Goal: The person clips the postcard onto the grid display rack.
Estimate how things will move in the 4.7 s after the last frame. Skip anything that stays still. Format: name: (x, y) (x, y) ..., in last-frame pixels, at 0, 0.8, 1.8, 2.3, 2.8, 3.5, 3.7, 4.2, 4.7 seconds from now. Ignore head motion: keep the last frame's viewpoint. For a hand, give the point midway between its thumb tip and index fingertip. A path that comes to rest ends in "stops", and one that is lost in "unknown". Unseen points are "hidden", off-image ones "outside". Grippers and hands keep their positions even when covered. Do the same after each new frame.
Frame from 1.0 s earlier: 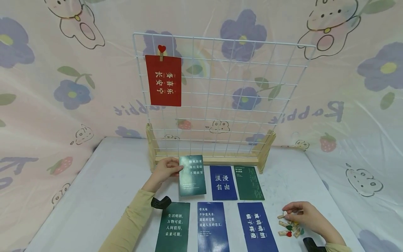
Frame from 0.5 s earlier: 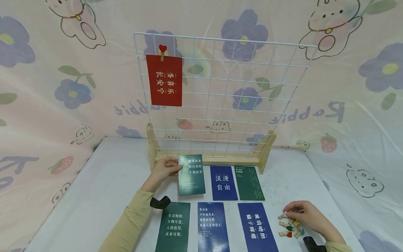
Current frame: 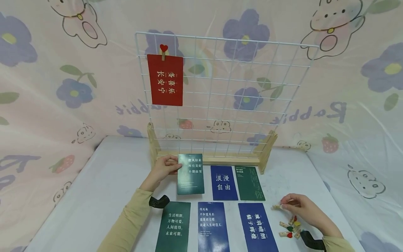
dark green postcard reading 微风徐来: (191, 174) (190, 169) (190, 160) (194, 151) (199, 137) (200, 122) (200, 118) (201, 107) (200, 96)
wooden clothespin with white heart: (278, 207) (266, 187) (250, 157) (244, 146) (237, 134) (229, 117) (229, 111) (226, 97) (222, 83)
left hand: (181, 164) (181, 159) (181, 148) (184, 140) (187, 127) (188, 111) (188, 107) (189, 95) (187, 83)
right hand: (284, 207) (271, 187) (252, 156) (247, 141) (241, 131) (233, 111) (234, 106) (231, 91) (227, 76)

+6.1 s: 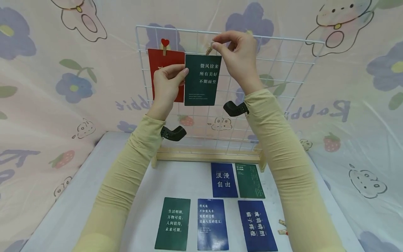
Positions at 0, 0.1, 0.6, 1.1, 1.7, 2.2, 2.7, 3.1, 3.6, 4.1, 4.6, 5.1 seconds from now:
left hand: (188, 65) (188, 66) (188, 64) (188, 64) (189, 64) (187, 67) (185, 72) (190, 86) (196, 108) (200, 132) (200, 150) (205, 164)
right hand: (215, 40) (214, 40) (213, 39) (208, 41) (205, 40) (218, 52) (224, 75) (230, 85) (240, 108) (257, 132) (271, 154) (281, 171)

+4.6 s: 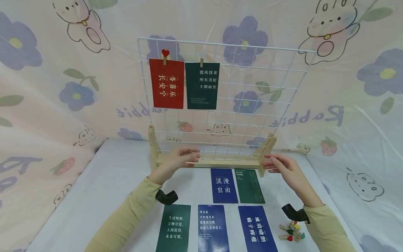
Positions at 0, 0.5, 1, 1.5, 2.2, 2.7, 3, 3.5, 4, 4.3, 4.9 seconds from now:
left hand: (199, 154) (205, 169) (206, 174) (209, 175) (212, 171) (213, 171) (214, 172) (214, 174) stops
right hand: (269, 158) (279, 174) (291, 190) (299, 202) (298, 205) (295, 206) (297, 207) stops

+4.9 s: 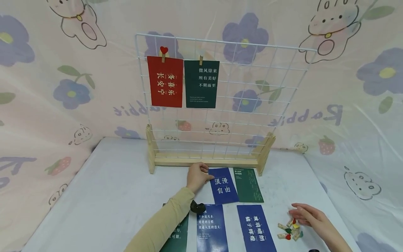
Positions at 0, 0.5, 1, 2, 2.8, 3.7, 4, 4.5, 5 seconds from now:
blue postcard reading 浪漫自由: (223, 185) (222, 184) (220, 183) (217, 182) (214, 182) (211, 179) (209, 178) (203, 177) (201, 172)
wooden clothespin with red heart: (292, 223) (292, 223) (292, 223) (292, 222) (291, 222) (290, 211) (288, 201) (274, 186) (264, 178)
left hand: (212, 174) (212, 174) (211, 173) (207, 170) (205, 170) (200, 168) (198, 167) (194, 165) (192, 160)
right hand: (298, 207) (299, 208) (299, 215) (297, 220) (295, 220) (297, 211) (294, 201) (280, 185) (269, 178)

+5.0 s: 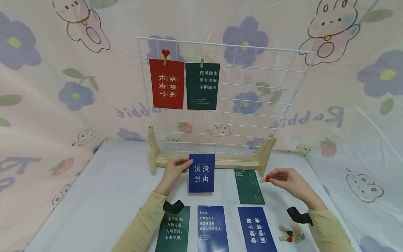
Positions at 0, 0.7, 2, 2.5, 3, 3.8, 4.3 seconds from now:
blue postcard reading 浪漫自由: (201, 173) (205, 167) (219, 151) (224, 142) (228, 136) (230, 117) (231, 107)
wooden clothespin with red heart: (265, 179) (256, 172) (249, 144) (248, 132) (252, 124) (252, 107) (253, 93)
left hand: (193, 161) (197, 154) (209, 138) (214, 129) (217, 123) (218, 104) (220, 92)
right hand: (270, 179) (259, 170) (254, 141) (254, 130) (257, 121) (258, 104) (260, 89)

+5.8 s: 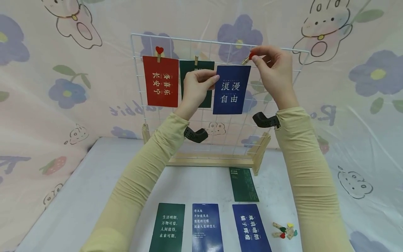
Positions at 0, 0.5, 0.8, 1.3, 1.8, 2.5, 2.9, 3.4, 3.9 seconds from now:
wooden clothespin with red heart: (248, 59) (242, 60) (239, 60) (236, 63) stops
left hand: (220, 73) (221, 73) (220, 72) (220, 71) (220, 71) (218, 75) (215, 80) (213, 88) (215, 107)
right hand: (254, 52) (248, 53) (245, 53) (241, 54) (242, 53) (249, 63) (248, 70) (248, 81) (252, 101)

